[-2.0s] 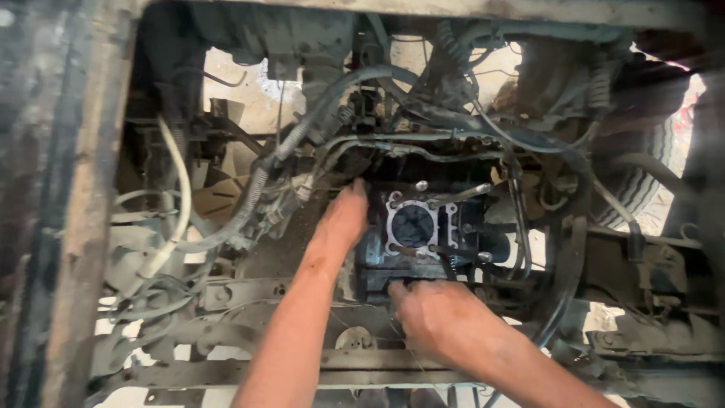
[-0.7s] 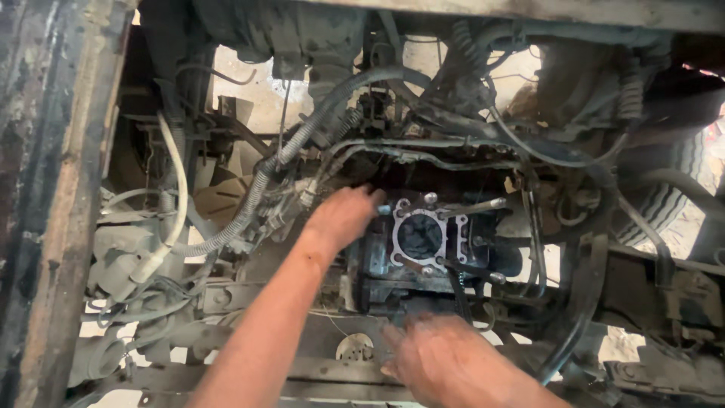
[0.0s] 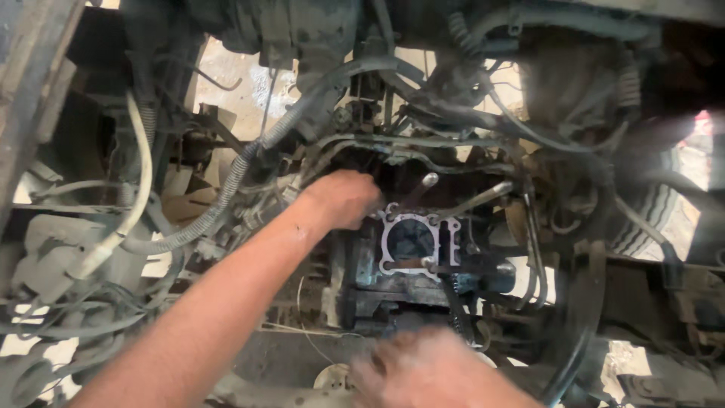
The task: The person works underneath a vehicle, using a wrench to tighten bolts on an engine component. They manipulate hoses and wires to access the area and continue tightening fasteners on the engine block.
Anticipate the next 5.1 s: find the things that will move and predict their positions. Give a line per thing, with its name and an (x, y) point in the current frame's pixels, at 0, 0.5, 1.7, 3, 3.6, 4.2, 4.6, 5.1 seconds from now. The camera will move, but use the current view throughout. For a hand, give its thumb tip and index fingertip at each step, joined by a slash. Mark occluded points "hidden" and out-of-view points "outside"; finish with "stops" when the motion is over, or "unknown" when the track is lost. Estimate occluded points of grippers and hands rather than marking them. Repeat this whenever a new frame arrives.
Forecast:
small grey metal hand tool: (377, 214) (378, 211) (386, 214) (388, 229) (386, 225) (381, 219) (369, 224) hidden
left hand: (356, 214)/(365, 211) (361, 211)/(366, 207) (370, 215)/(381, 209) (376, 227)/(387, 225) (377, 224)/(384, 217) (366, 215)/(366, 213) (360, 218)/(369, 207) (376, 170)/(375, 169)
right hand: (368, 395)/(377, 362) (437, 218)/(425, 231) (398, 219)/(396, 214) (400, 235)/(400, 228) (398, 231)/(401, 223) (390, 230)/(388, 220) (391, 225)/(390, 219) (418, 219)/(400, 219)

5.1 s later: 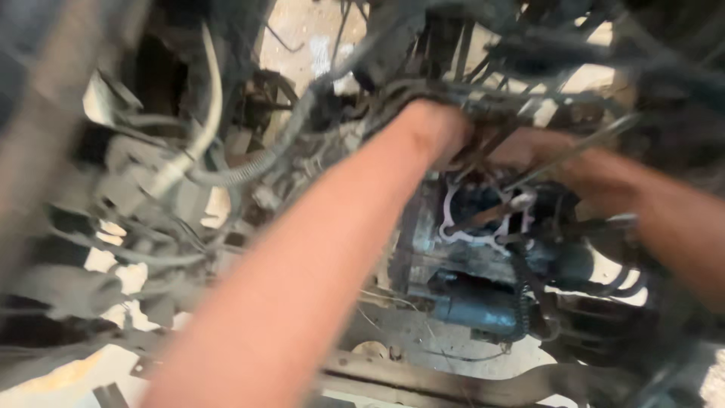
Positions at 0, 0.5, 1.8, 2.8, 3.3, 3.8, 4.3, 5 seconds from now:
small grey metal hand tool: hidden hidden (439, 177) (445, 188) (446, 183) (455, 191) (454, 176) (462, 181)
left hand: (460, 140)/(457, 141) (455, 177)/(460, 177) (435, 180)/(439, 180) (426, 191)/(431, 194) (432, 182)/(449, 168) (446, 186)/(444, 203) (433, 177)/(438, 178) (436, 182)/(444, 181)
right hand: (505, 190)/(481, 190) (602, 140)/(570, 168) (569, 93)/(550, 130) (555, 99)/(558, 140) (554, 102)/(556, 138) stops

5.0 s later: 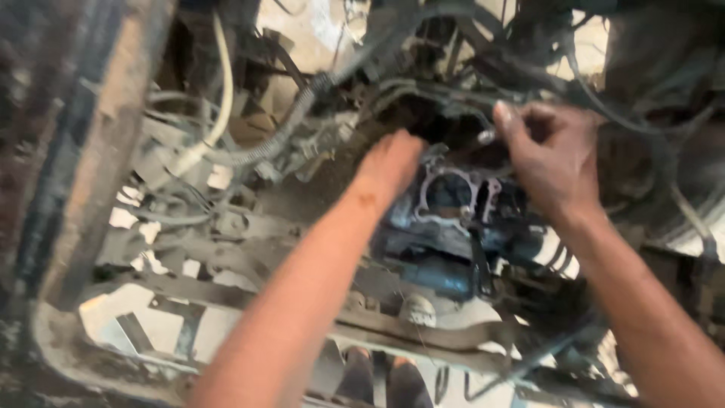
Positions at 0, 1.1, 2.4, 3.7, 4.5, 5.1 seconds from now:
small grey metal hand tool: (432, 153) (423, 157) (425, 135) (431, 170) (417, 170) (439, 165)
left hand: (409, 154)/(416, 153) (416, 173)/(416, 163) (424, 146)/(425, 123) (426, 196)/(421, 185) (409, 195)/(425, 183) (429, 188)/(434, 180)

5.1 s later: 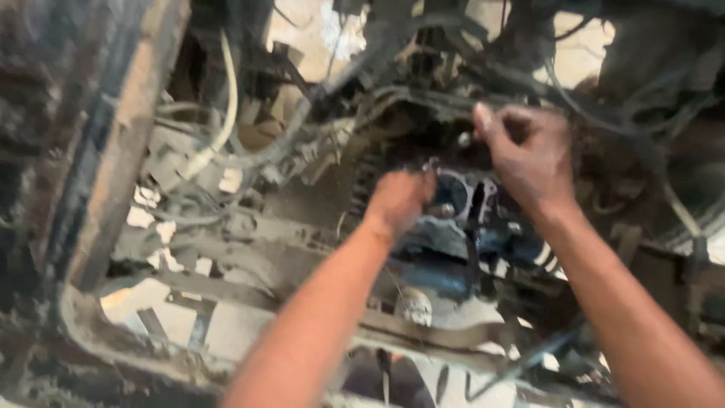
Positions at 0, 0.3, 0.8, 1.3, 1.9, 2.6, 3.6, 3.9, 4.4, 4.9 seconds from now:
small grey metal hand tool: (428, 168) (413, 168) (409, 180) hidden hidden hidden hidden (415, 167) (424, 163) (407, 179)
left hand: (419, 189)/(425, 182) (426, 201)/(415, 165) (405, 211)/(409, 206) (407, 184)/(415, 169) (404, 182)/(408, 182) (412, 179)/(418, 177) (408, 188)/(413, 174) (426, 179)/(422, 185) (410, 184)/(414, 180) (402, 210)/(405, 211)
right hand: (478, 115)/(478, 137) (476, 112)/(477, 132) (481, 110)/(481, 130) (487, 104)/(485, 133) (483, 107)/(478, 129) (482, 113)/(476, 130) (483, 113)/(482, 135) (487, 109)/(484, 130) stops

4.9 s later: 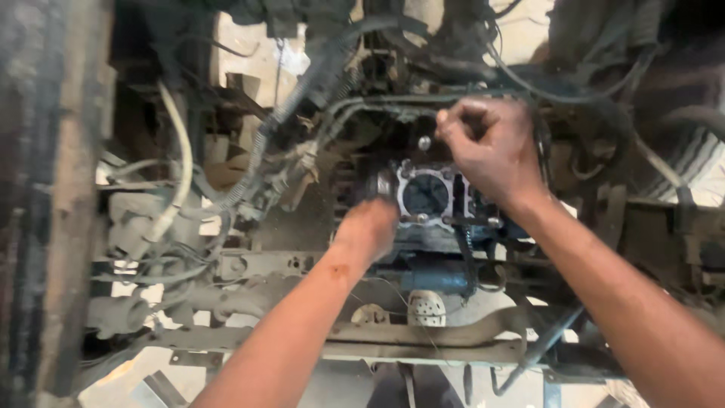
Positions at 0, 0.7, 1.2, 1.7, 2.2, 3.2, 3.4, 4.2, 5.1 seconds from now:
small grey metal hand tool: (383, 189) hidden hidden hidden hidden hidden hidden (445, 285) hidden
left hand: (385, 222)/(388, 223) (374, 254)/(375, 251) (376, 253)/(377, 255) (393, 255)/(394, 252) (387, 265)/(386, 265) (388, 262)/(386, 266) (399, 259)/(402, 254) (436, 291)/(429, 280) (361, 156)/(365, 151)
right hand: (440, 112)/(442, 133) (445, 108)/(445, 126) (445, 112)/(445, 133) (447, 113)/(449, 134) (442, 117)/(444, 137) (445, 115)/(445, 138) (440, 116)/(438, 137) (450, 300)/(451, 319) (451, 254)/(434, 254)

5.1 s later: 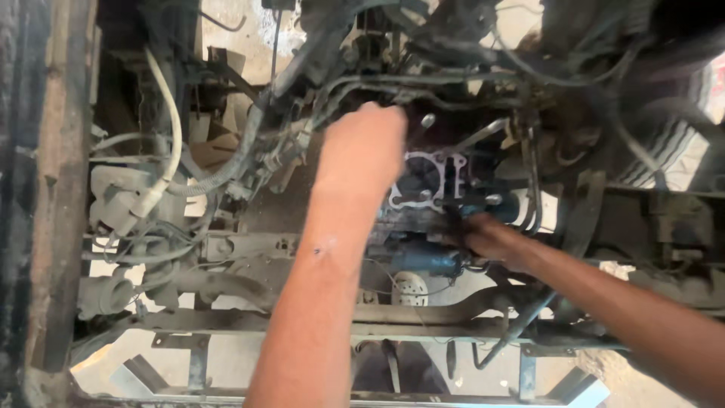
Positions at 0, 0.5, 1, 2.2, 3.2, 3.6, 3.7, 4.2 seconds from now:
left hand: (381, 137)/(384, 132) (400, 153)/(399, 147) (400, 158)/(400, 147) (398, 150)/(398, 144) (399, 159)/(401, 150) (396, 150)/(396, 145) (399, 151)/(399, 147) (400, 153)/(400, 151)
right hand: (452, 237)/(435, 238) (440, 230)/(436, 233) (433, 231)/(432, 241) (406, 238)/(405, 233) (403, 243)/(399, 231) (399, 245)/(397, 247) (393, 250)/(393, 250) (375, 256)/(380, 236)

